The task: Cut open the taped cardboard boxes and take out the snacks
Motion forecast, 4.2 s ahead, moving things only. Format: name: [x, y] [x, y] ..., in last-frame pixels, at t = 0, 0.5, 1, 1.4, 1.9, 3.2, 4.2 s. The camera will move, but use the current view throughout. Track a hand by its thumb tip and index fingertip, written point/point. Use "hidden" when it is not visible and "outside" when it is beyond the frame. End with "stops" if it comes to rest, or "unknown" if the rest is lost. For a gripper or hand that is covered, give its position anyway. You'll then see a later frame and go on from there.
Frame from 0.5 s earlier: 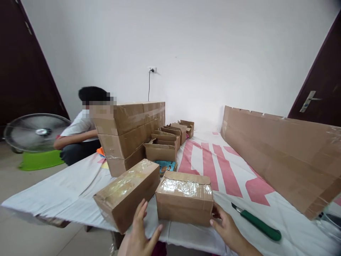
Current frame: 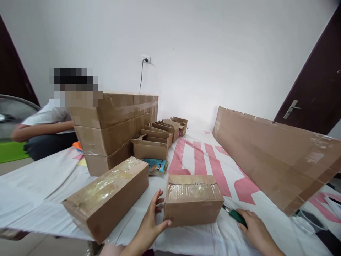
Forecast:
short taped cardboard box: [193, 201] [193, 203] [192, 207] [194, 204] [193, 205] [194, 205] [195, 207]
green-handled utility knife: [238, 218] [235, 185] [183, 187] [204, 190] [210, 190] [248, 199] [246, 221]
right hand: [240, 221]/[234, 210] [232, 186]/[228, 176] [187, 188]/[177, 182] [209, 191]/[200, 188] [216, 192]/[205, 188] [249, 204]/[243, 203] [217, 228]/[207, 217]

